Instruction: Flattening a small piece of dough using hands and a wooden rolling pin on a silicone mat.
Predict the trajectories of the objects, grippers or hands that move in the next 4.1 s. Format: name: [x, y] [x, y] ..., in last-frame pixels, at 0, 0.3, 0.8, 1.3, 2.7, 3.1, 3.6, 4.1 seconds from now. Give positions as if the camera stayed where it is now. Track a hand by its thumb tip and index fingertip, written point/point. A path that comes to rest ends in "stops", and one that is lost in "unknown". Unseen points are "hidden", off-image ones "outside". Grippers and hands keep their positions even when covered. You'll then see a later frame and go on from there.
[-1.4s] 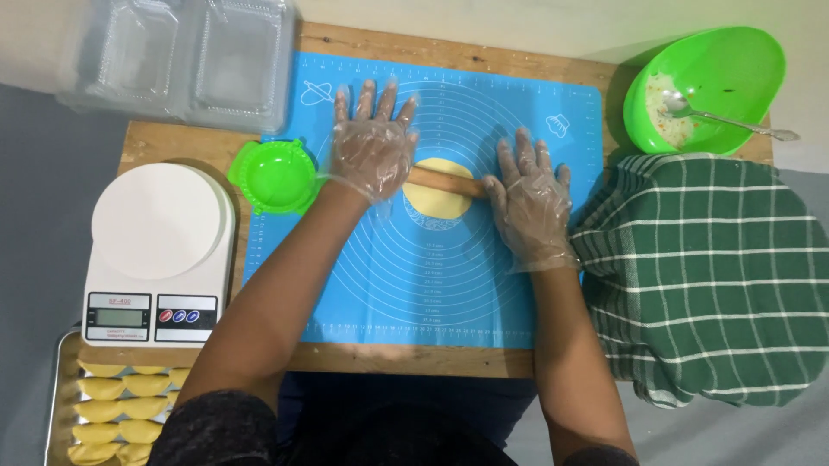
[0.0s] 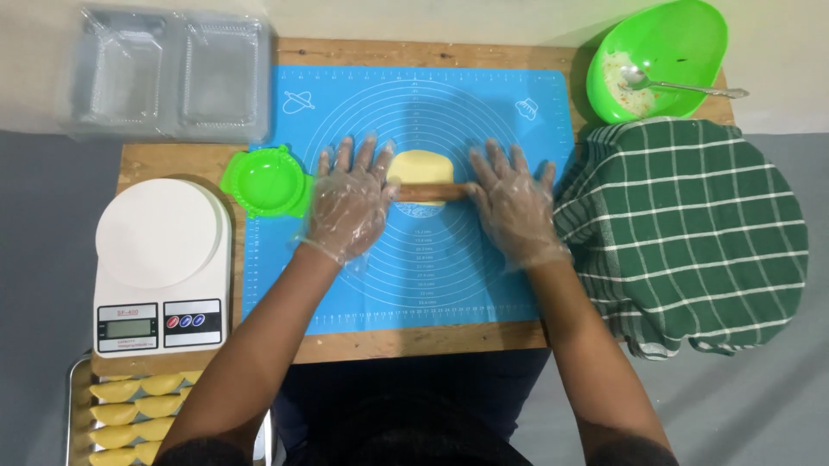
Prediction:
wooden rolling pin: [429, 193] [432, 184] [427, 216] [423, 172] [431, 216] [434, 186] [435, 184] [435, 193]
left hand: [394, 189]/[388, 149] [397, 181]/[392, 145] [384, 221]/[387, 200] [389, 179]/[385, 159] [411, 192]/[388, 185] [407, 160]/[410, 137] [399, 160]/[395, 119] [391, 210]/[387, 159]
right hand: [465, 186]/[473, 154] [462, 160]/[469, 132] [468, 226]/[473, 190] [451, 131]/[461, 107] [458, 263]/[476, 218] [475, 198]/[484, 165] [474, 194]/[482, 153] [480, 205]/[481, 161]

